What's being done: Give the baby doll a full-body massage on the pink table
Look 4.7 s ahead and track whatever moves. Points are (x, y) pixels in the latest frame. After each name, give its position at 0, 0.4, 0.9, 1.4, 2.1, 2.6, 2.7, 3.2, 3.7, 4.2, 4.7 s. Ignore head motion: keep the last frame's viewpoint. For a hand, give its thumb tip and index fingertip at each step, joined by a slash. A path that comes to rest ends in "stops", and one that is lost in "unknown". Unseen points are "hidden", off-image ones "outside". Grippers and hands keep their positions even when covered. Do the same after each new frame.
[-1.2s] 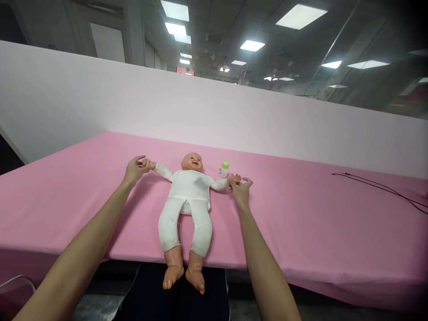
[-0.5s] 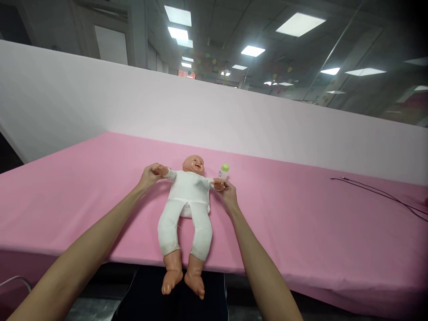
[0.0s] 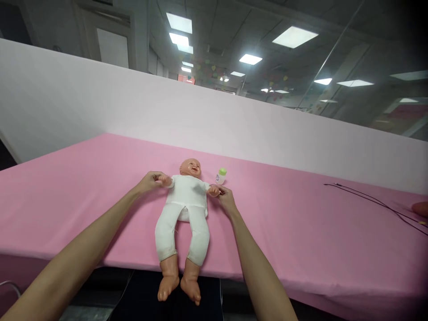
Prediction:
left hand: (167, 185)/(169, 181) (179, 171)/(173, 177) (161, 192)/(165, 191) (179, 172)/(173, 177) (169, 180)/(171, 177) (175, 173)/(173, 176) (170, 181)/(172, 178) (174, 175)/(172, 175) (175, 175)/(174, 173) (172, 178)/(173, 176) (177, 172)/(173, 176)
right hand: (212, 191)/(211, 187) (206, 179)/(209, 184) (214, 196)/(211, 194) (205, 179)/(210, 186) (210, 186)/(210, 186) (210, 184)/(212, 185) (212, 190)/(212, 188) (210, 181)/(213, 185) (210, 184)/(211, 185) (212, 186)/(211, 186) (209, 182)/(211, 188)

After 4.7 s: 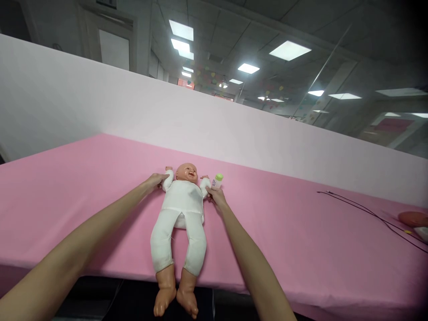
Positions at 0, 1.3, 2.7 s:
left hand: (173, 176)/(168, 180) (142, 181)/(138, 186) (208, 178)/(223, 181)
right hand: (204, 186)/(207, 193) (227, 198)/(231, 201) (198, 184)/(201, 167)

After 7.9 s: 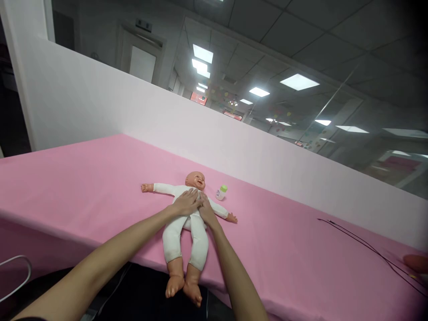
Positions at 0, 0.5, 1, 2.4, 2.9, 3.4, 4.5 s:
left hand: (203, 201)/(200, 194) (172, 227)/(175, 215) (167, 288)/(175, 276) (178, 210)/(176, 208) (161, 240)/(162, 231) (179, 209)/(178, 205) (186, 198)/(184, 199)
right hand: (196, 199)/(196, 192) (230, 208)/(235, 207) (230, 207)/(232, 214) (211, 191)/(209, 194) (224, 192)/(226, 198) (209, 195)/(207, 196) (197, 203)/(195, 206)

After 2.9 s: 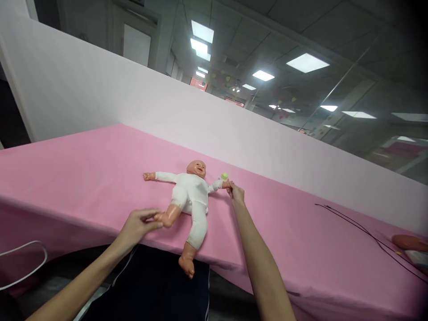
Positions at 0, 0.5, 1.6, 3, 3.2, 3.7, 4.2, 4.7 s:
left hand: (166, 223)/(167, 215) (182, 195)/(181, 191) (189, 184)/(187, 185) (150, 241)/(151, 230) (163, 217)/(162, 208) (177, 202)/(176, 197) (159, 271)/(164, 258) (158, 175)/(156, 172)
right hand: (226, 179)/(228, 184) (211, 181)/(209, 183) (199, 189)/(197, 192) (228, 187)/(230, 192) (228, 181)/(228, 186) (217, 180)/(215, 185) (232, 194)/(232, 195) (192, 267)/(197, 239)

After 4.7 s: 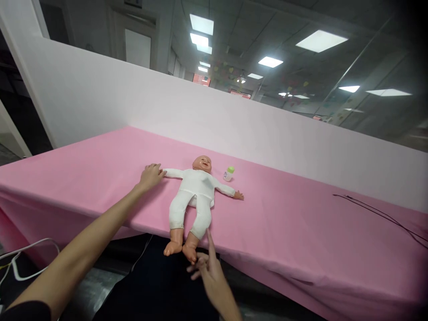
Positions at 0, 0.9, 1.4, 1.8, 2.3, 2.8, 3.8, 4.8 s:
left hand: (165, 172)/(162, 169) (197, 172)/(195, 172) (165, 163)/(163, 164) (196, 170)/(195, 171) (173, 164)/(171, 166) (200, 173)/(199, 174) (199, 173)/(196, 179) (187, 169)/(187, 167)
right hand: (200, 254)/(205, 230) (214, 189)/(212, 185) (216, 255)/(217, 242) (214, 194)/(214, 189) (215, 249)/(216, 236) (208, 187)/(207, 184) (209, 188)/(209, 185) (214, 212)/(214, 204)

